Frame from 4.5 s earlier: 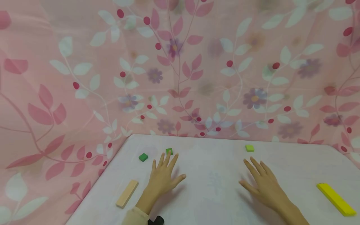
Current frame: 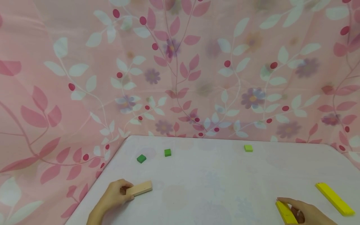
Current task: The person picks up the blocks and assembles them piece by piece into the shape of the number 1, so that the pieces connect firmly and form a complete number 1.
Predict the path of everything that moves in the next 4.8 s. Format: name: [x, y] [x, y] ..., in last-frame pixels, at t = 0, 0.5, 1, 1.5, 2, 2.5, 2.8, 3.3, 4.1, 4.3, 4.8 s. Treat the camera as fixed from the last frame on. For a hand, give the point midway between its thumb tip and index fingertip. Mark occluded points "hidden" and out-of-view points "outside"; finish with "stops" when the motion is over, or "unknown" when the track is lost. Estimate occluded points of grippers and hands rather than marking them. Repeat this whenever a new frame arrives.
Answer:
plain wooden block: [139, 189] [145, 186] [154, 185] [161, 184] [170, 182] [177, 181] [182, 181] [189, 181] [196, 184] [199, 185] [203, 186]
left hand: [132, 195] [138, 192] [146, 190] [154, 188] [164, 186] [170, 185] [175, 186] [182, 186] [189, 188] [192, 189] [196, 189]

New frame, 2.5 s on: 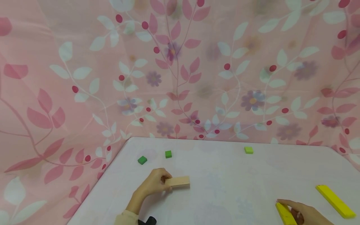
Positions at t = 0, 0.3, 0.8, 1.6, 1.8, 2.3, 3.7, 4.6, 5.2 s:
plain wooden block: [178, 182] [182, 182] [189, 182] [197, 185] [200, 186] [204, 187] [214, 192] [215, 195] [215, 195]
left hand: [171, 186] [175, 187] [182, 187] [190, 189] [192, 189] [196, 190] [207, 194] [208, 196] [206, 197]

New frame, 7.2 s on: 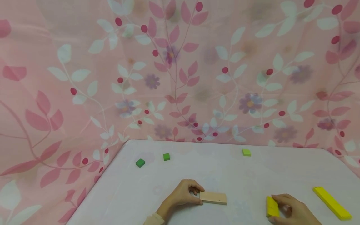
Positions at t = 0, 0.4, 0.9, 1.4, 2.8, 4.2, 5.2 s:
short yellow block: [272, 207] [268, 204] [265, 201] [260, 196] [248, 188] [234, 181] [225, 178]
right hand: [270, 208] [267, 205] [264, 202] [259, 198] [246, 189] [232, 182] [223, 180]

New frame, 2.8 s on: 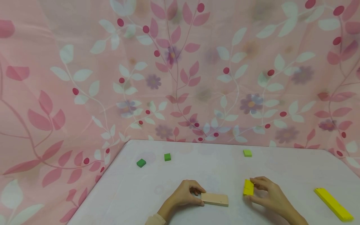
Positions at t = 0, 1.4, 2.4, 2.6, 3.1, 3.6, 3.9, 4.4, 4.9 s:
short yellow block: [249, 188] [235, 181] [226, 179] [225, 178] [222, 179] [220, 179] [218, 179] [216, 181] [215, 182]
right hand: [247, 189] [233, 182] [224, 180] [223, 180] [221, 180] [218, 180] [216, 181] [214, 182] [213, 184]

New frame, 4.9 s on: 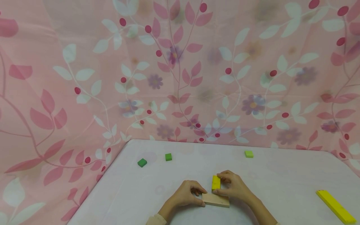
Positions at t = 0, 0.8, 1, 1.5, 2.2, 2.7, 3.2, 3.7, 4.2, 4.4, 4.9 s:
right hand: [214, 185] [214, 185] [214, 185] [213, 186] [214, 187] [214, 187] [216, 186] [224, 185] [235, 185] [238, 184] [244, 184]

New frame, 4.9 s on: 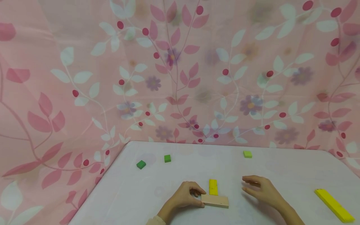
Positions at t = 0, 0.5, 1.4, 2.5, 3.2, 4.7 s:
right hand: [242, 184] [248, 185] [256, 185] [268, 184] [276, 184] [290, 183]

